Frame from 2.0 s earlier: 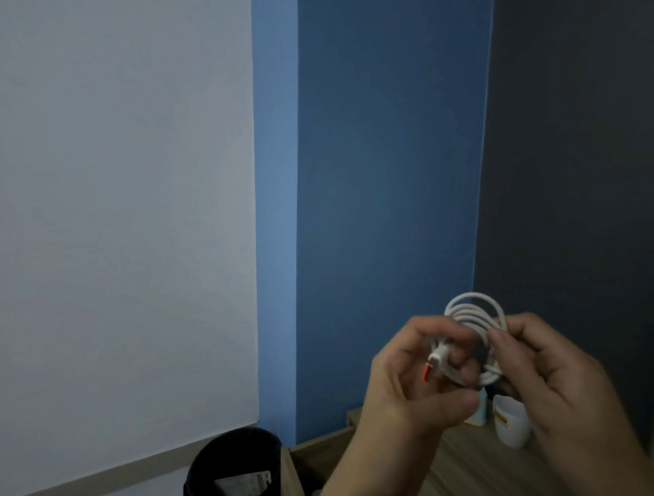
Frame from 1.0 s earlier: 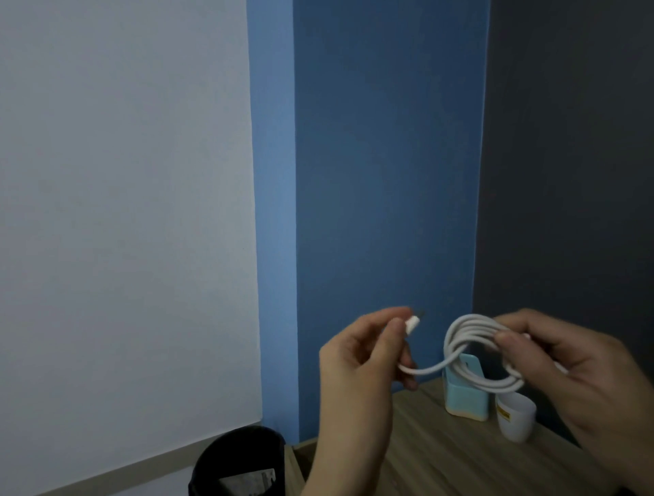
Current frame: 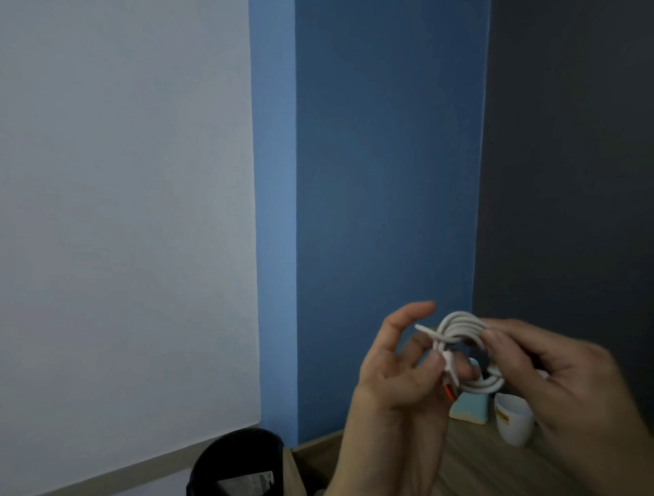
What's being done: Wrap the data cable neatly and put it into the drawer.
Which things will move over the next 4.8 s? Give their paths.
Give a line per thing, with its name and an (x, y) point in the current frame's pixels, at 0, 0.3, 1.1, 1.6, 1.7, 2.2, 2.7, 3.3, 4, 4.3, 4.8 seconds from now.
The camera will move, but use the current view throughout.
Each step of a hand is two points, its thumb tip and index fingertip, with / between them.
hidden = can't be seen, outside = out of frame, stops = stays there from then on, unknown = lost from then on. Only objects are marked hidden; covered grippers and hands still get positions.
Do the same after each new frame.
white data cable: (467, 351) (464, 354) (454, 375) (457, 375) (457, 373) (454, 377) (455, 364) (451, 364) (432, 350) (434, 354) (441, 362)
left hand: (498, 399)/(462, 315) (461, 433)/(473, 328) (392, 316)/(412, 341) (423, 323)/(458, 360) (435, 319)/(484, 364) (459, 371)/(465, 334) (442, 337)/(457, 341) (440, 334)/(442, 350) (426, 334)/(445, 332) (427, 332)/(449, 331) (442, 340)/(460, 341)
right hand: (508, 329)/(453, 322) (509, 335)/(445, 325) (501, 360)/(451, 360) (486, 348)/(444, 341) (485, 346)/(443, 336) (480, 348)/(436, 344) (518, 373)/(458, 344) (564, 331)/(489, 323) (482, 377)/(431, 336) (456, 357)/(434, 359) (467, 400)/(431, 415)

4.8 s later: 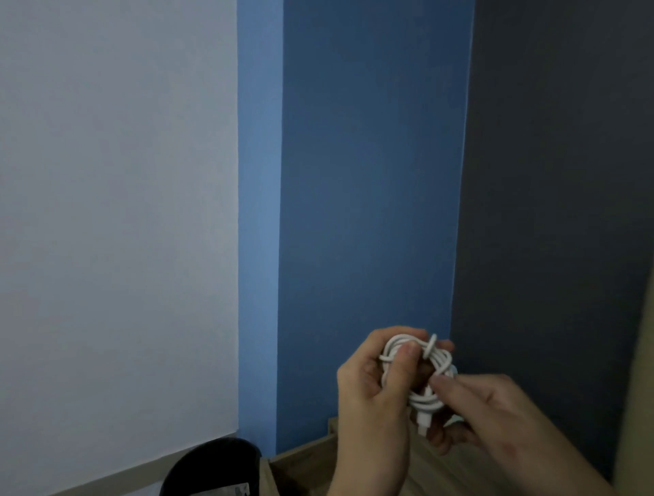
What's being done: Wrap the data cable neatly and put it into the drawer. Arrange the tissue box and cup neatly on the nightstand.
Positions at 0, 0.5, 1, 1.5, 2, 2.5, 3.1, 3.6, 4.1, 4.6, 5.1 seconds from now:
white data cable: (419, 372) (414, 363) (395, 389) outside outside outside outside hidden hidden hidden hidden
wooden drawer: (299, 472) (299, 472) (299, 472) (299, 472) (299, 472) (299, 472) (381, 414) (417, 386) hidden hidden hidden
light blue tissue box: (434, 408) (434, 408) (434, 408) (434, 408) (434, 408) (434, 408) (434, 408) (434, 408) (434, 408) (464, 373) (473, 375)
white mug with yellow label: (478, 439) (478, 439) (478, 439) (478, 439) (478, 439) (478, 439) (478, 439) (478, 439) (478, 439) (492, 422) (515, 425)
left hand: (420, 349)/(438, 351) (412, 349)/(436, 339) (374, 373)/(388, 364) (330, 491)/(341, 487) outside outside outside (381, 495)/(372, 486) (396, 455)/(365, 439) (430, 401)/(448, 386) (463, 407)/(467, 383)
right hand: (443, 414)/(408, 427) (429, 365)/(404, 326) (400, 381)/(384, 377) (367, 494)/(360, 493) outside outside (415, 491)/(425, 490) outside/(425, 493) (461, 475)/(471, 473) (471, 427)/(511, 426) (497, 435)/(532, 426)

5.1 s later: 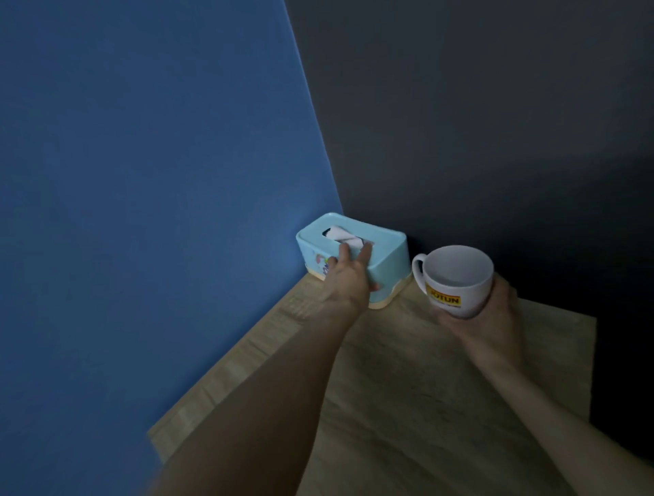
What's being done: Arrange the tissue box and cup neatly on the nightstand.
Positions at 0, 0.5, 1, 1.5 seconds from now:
white mug with yellow label: (457, 280) (441, 263) stops
left hand: (372, 285)/(369, 240) (390, 266)/(377, 231) (381, 267)/(369, 235) (382, 267)/(374, 227)
right hand: (432, 311)/(484, 269) (426, 291)/(466, 258) (427, 291)/(460, 263) (432, 295)/(464, 265)

